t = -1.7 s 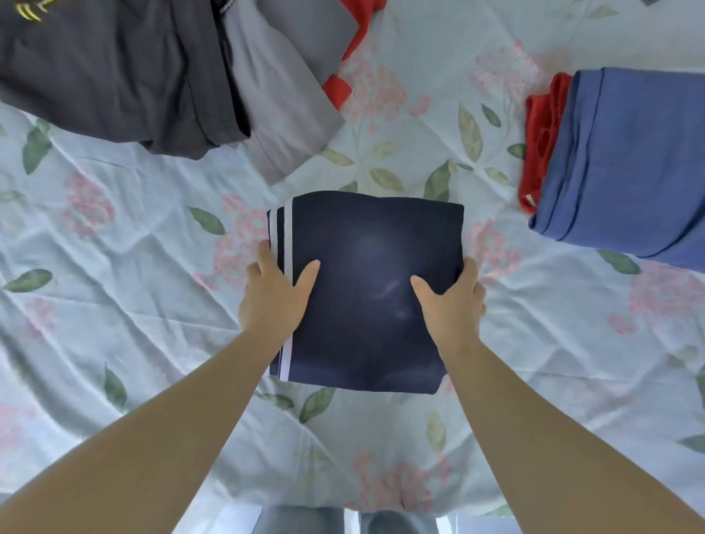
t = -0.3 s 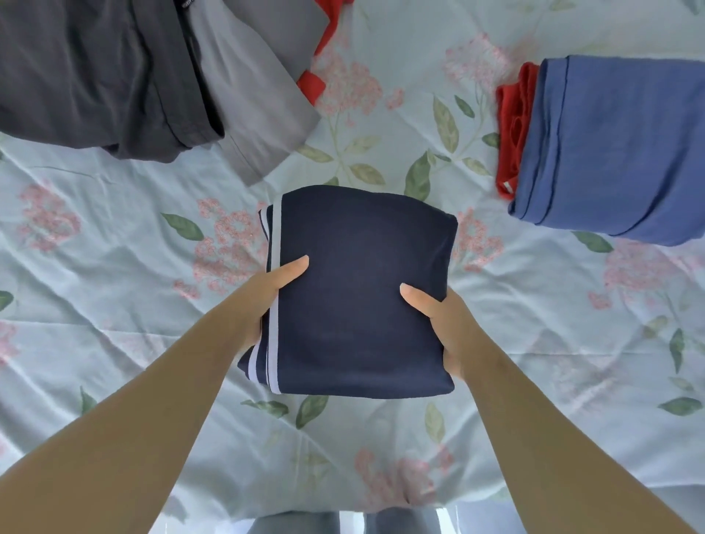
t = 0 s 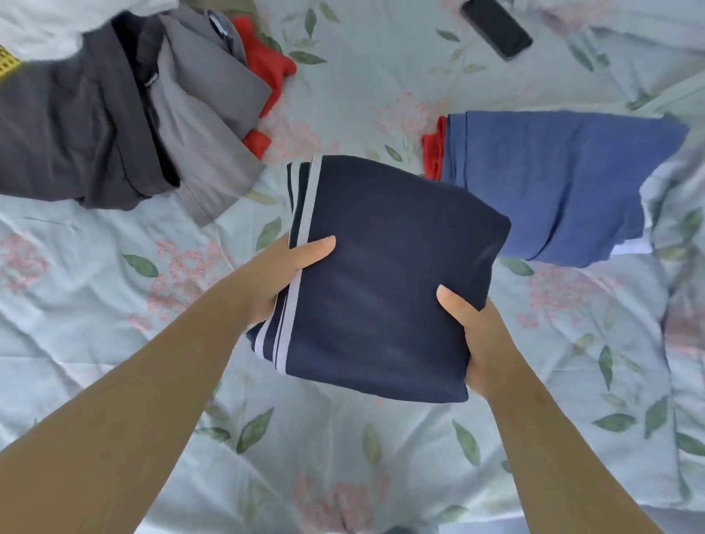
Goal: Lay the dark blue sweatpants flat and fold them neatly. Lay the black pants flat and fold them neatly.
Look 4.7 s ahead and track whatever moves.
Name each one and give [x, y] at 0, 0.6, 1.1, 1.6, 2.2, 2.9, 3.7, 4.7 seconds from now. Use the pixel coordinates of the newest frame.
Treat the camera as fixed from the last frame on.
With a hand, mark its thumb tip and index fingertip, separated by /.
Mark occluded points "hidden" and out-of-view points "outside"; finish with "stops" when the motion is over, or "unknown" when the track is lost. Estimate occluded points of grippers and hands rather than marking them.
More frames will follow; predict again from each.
navy sweatpants with white stripes: [380, 281] [530, 185] [540, 171] [530, 173] [525, 172] [551, 177] stops
left hand: [334, 241]/[344, 237] [562, 118]/[544, 41] [499, 119]/[480, 142] [494, 136]/[481, 107] [498, 154]/[476, 144] [560, 141]/[543, 107] [396, 212]/[378, 187] [115, 186]/[113, 186]
right hand: [432, 287]/[430, 267] [622, 214]/[599, 209] [657, 176]/[675, 154] [628, 209]/[637, 192] [622, 177]/[636, 171] [621, 135]/[648, 97] [458, 202]/[460, 187] [194, 218]/[200, 185]

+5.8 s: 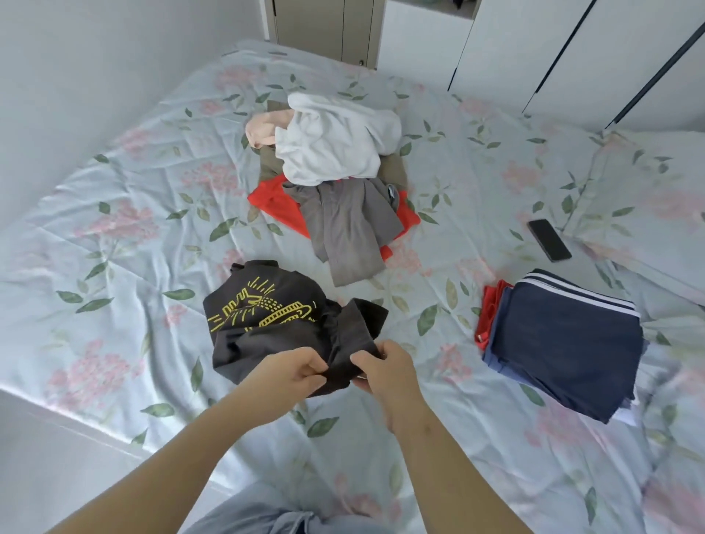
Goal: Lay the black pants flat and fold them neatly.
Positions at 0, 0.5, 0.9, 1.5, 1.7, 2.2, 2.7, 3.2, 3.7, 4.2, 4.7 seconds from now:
black shorts with yellow print: [289, 325] [338, 350] [347, 365] [316, 354] [308, 355] [340, 304] [357, 315] [326, 338] [334, 277] [264, 343] [309, 228]
left hand: [323, 376]/[326, 379] [368, 307]/[392, 253] [370, 312]/[362, 295] [321, 298]/[313, 275] [307, 301]/[305, 290] [294, 202]/[285, 203] [312, 195]/[305, 210] [314, 203]/[280, 192] [289, 45]/[263, 58] [240, 207]/[193, 169] outside
right hand: [353, 357]/[362, 362] [415, 288]/[415, 275] [431, 277]/[425, 242] [422, 264]/[419, 262] [441, 243]/[427, 241] [517, 185]/[501, 191] [490, 204]/[491, 222] [407, 261]/[413, 243] [438, 199]/[495, 229] [379, 405]/[388, 393] [499, 191]/[512, 227]

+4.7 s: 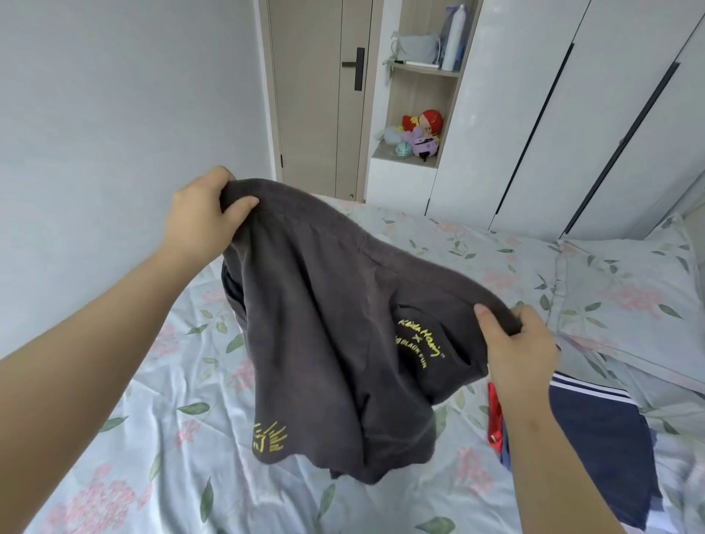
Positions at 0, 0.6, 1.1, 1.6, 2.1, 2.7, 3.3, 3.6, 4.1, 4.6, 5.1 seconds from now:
black shorts with yellow print: [347, 336] [357, 396] [328, 468] [344, 383] [331, 303] [310, 373] [321, 343] [327, 359] [342, 368] [325, 368] [324, 354]
left hand: [249, 192]/[235, 190] [242, 290]/[231, 279] [219, 388]/[216, 394] [242, 272]/[213, 274] [204, 168]/[189, 142] [178, 270]/[194, 269] [197, 246]/[185, 222] [238, 278]/[233, 279] [343, 264]/[340, 268] [310, 276]/[321, 238] [295, 266]/[284, 250]
right hand: [479, 302]/[494, 328] [430, 354]/[446, 360] [427, 505]/[448, 510] [462, 337]/[472, 357] [511, 207]/[509, 205] [449, 307]/[453, 309] [480, 261]/[485, 257] [471, 287]/[480, 281] [380, 248]/[375, 249] [376, 280]/[375, 250] [390, 265]/[403, 247]

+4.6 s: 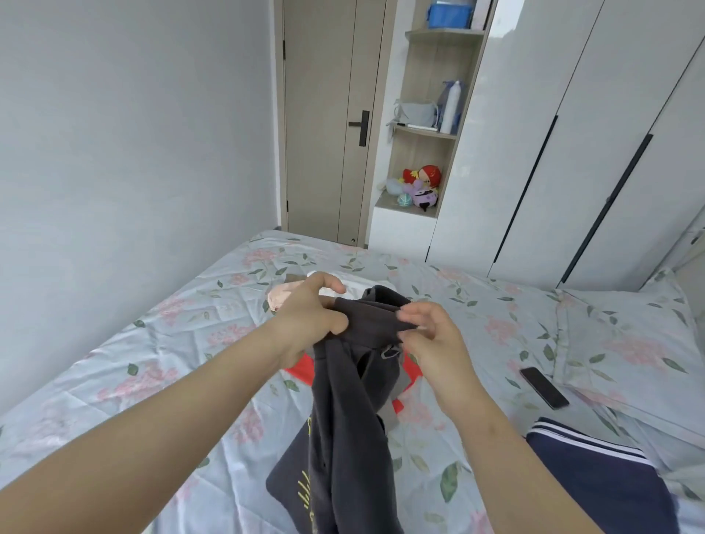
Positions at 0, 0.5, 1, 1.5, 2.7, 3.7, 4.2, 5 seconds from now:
black shorts with yellow print: [350, 424] [352, 410] [373, 433] [407, 437] [419, 460] [348, 423] [363, 447] [389, 439]
left hand: [336, 330]/[348, 294] [326, 322]/[314, 305] [337, 356]/[341, 343] [338, 387]/[340, 375] [371, 442]/[379, 406] [355, 374]/[331, 354] [340, 350]/[339, 342] [393, 328]/[385, 353]
right hand: [399, 335]/[398, 307] [413, 321]/[426, 305] [417, 342]/[439, 334] [418, 355]/[425, 346] [415, 399]/[405, 389] [403, 362]/[417, 360] [441, 370]/[429, 367] [451, 354]/[470, 359]

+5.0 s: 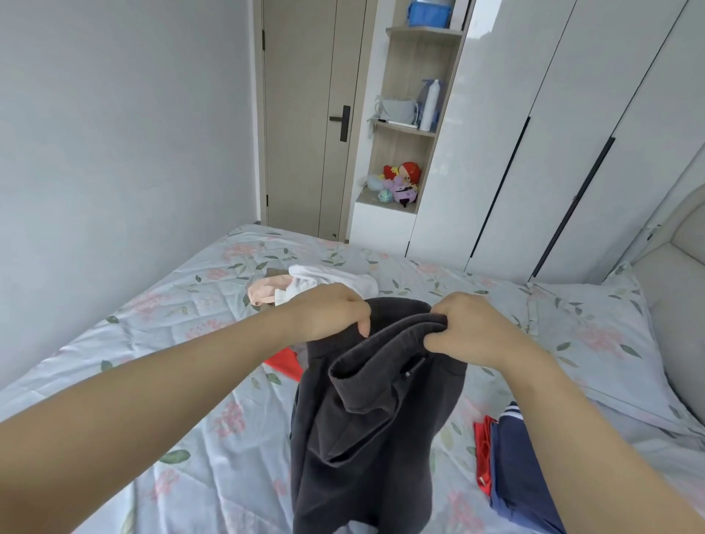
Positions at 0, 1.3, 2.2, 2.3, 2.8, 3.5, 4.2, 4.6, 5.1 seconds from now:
black shorts with yellow print: [372, 418] [398, 385] [432, 354] [413, 392] outside [338, 503] [340, 505] outside [334, 506]
left hand: [376, 315]/[368, 338] [325, 278]/[322, 246] [356, 312]/[351, 279] [331, 379]/[336, 350] outside [309, 443]/[299, 418] outside outside [310, 465]/[313, 450]
right hand: [430, 338]/[447, 342] [456, 287]/[461, 259] [500, 342]/[525, 317] [477, 412]/[497, 384] outside [387, 470]/[407, 447] outside outside [365, 481]/[369, 467]

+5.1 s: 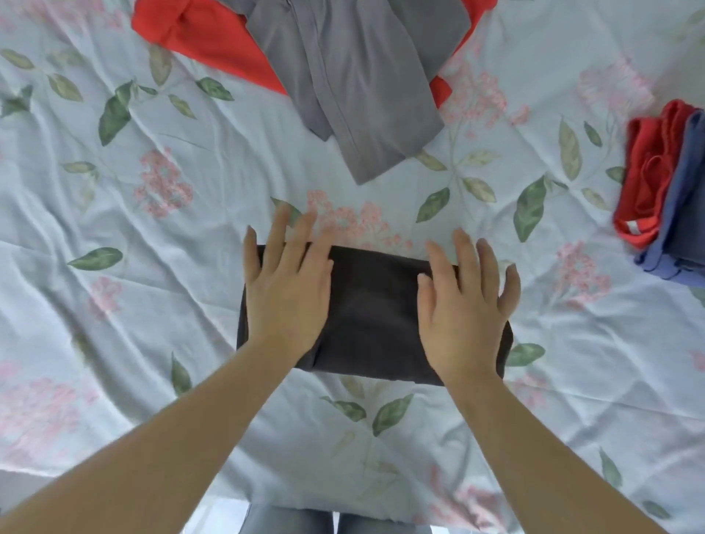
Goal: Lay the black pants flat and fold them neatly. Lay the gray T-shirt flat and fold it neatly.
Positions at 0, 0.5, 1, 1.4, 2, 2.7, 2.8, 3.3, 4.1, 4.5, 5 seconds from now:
black shorts with yellow print: [374, 315] [370, 313] [368, 311] [581, 272] outside stops
gray T-shirt: [358, 77] [358, 77] [358, 77] [358, 77] [358, 77] [358, 77] [358, 77] [358, 77] [346, 33] hidden hidden
left hand: [320, 260]/[322, 231] [335, 295]/[320, 262] [311, 279]/[281, 238] [540, 230]/[500, 166] outside outside outside [413, 199]/[417, 166] [343, 220]/[314, 242] unknown
right hand: [429, 274]/[434, 247] [398, 314]/[420, 279] [439, 310]/[475, 295] outside outside outside outside [528, 176]/[521, 146] [428, 264]/[443, 213] [439, 351]/[406, 322] unknown

